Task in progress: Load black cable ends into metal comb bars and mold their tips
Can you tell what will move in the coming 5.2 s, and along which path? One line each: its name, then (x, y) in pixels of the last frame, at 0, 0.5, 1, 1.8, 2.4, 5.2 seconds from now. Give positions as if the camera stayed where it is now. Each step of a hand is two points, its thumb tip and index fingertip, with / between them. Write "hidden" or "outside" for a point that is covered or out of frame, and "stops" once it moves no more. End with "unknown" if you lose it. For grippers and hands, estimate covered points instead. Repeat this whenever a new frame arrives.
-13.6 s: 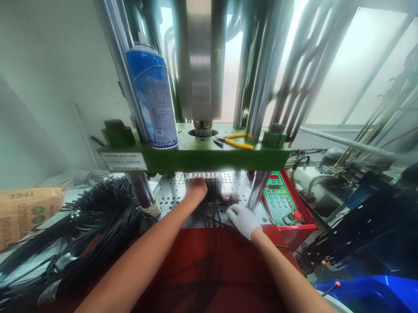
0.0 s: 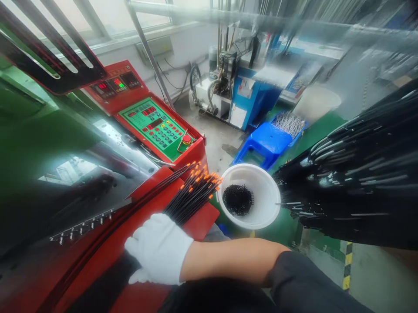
large bundle of orange-tipped black cables: (134, 256) (130, 261) (154, 250) (169, 228) (180, 228) (180, 228)
small bunch of orange-tipped black cables: (104, 237) (104, 237) (104, 237) (104, 237) (86, 293) (103, 284)
right hand: (123, 284)/(139, 249) (146, 260)/(156, 226) (150, 240)/(167, 228) (160, 239)/(173, 226) outside/(57, 303) outside/(49, 302)

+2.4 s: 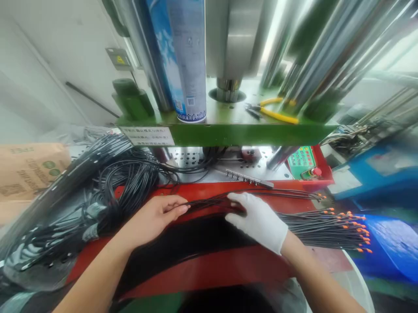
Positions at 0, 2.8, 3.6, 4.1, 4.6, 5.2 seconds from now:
metal comb bar: (250, 179) (250, 179) (250, 179) (235, 174) (251, 187) (262, 182)
small bunch of orange-tipped black cables: (209, 203) (228, 209) (222, 216) (208, 215) (217, 213) (223, 217)
right hand: (231, 213)/(230, 197) (257, 227)/(252, 196) (254, 232)/(239, 208) (246, 184)/(250, 180) (257, 187)/(251, 199) (269, 181)/(252, 174)

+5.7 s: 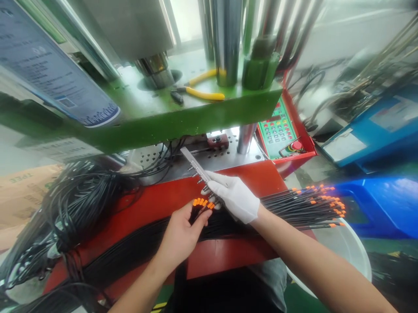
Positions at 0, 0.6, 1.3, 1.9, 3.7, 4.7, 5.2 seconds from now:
metal comb bar: (205, 179) (203, 174) (197, 175) (196, 175) (195, 181) stops
small bunch of orange-tipped black cables: (196, 217) (191, 214) (195, 217) (189, 215) (190, 217) (189, 222) (193, 235)
left hand: (211, 212)/(206, 221) (200, 205)/(197, 214) (208, 207)/(205, 213) (199, 205)/(196, 210) (199, 203)/(195, 209) (196, 203)/(191, 211) (183, 198)/(189, 204)
right hand: (210, 183)/(202, 173) (211, 181)/(202, 171) (207, 187)/(201, 174) (208, 186)/(199, 175) (207, 203)/(193, 183) (200, 207)/(192, 186) (203, 209)/(196, 195)

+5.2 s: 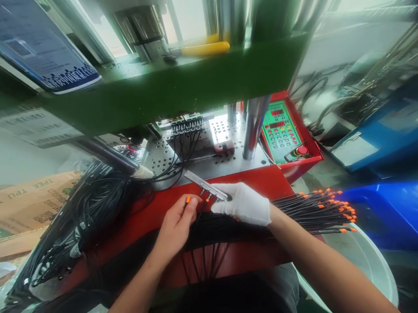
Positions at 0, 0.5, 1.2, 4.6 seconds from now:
metal comb bar: (187, 123) (187, 123) (187, 123) (201, 209)
metal comb bar: (206, 186) (206, 187) (207, 191) (226, 216)
small bunch of orange-tipped black cables: (204, 235) (204, 232) (204, 236) (213, 249)
bunch of black cables with molded tips: (180, 156) (180, 156) (180, 156) (202, 242)
left hand: (194, 200)/(200, 206) (196, 207)/(198, 212) (203, 202)/(202, 209) (176, 195)/(208, 199)
right hand: (213, 210)/(206, 197) (213, 211)/(206, 200) (214, 211)/(204, 195) (377, 260)/(374, 266)

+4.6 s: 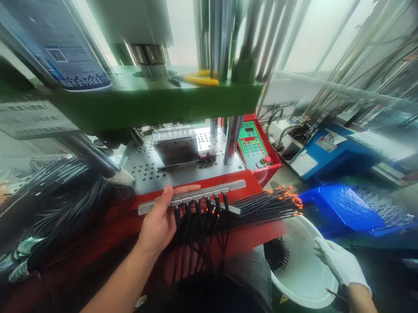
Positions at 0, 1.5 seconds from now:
metal comb bar: (193, 197) (275, 174)
bunch of black cables with molded tips: (191, 230) (211, 246)
left hand: (174, 183)/(198, 189) (218, 256)/(215, 286)
right hand: (319, 235)/(318, 241) (264, 198)/(255, 208)

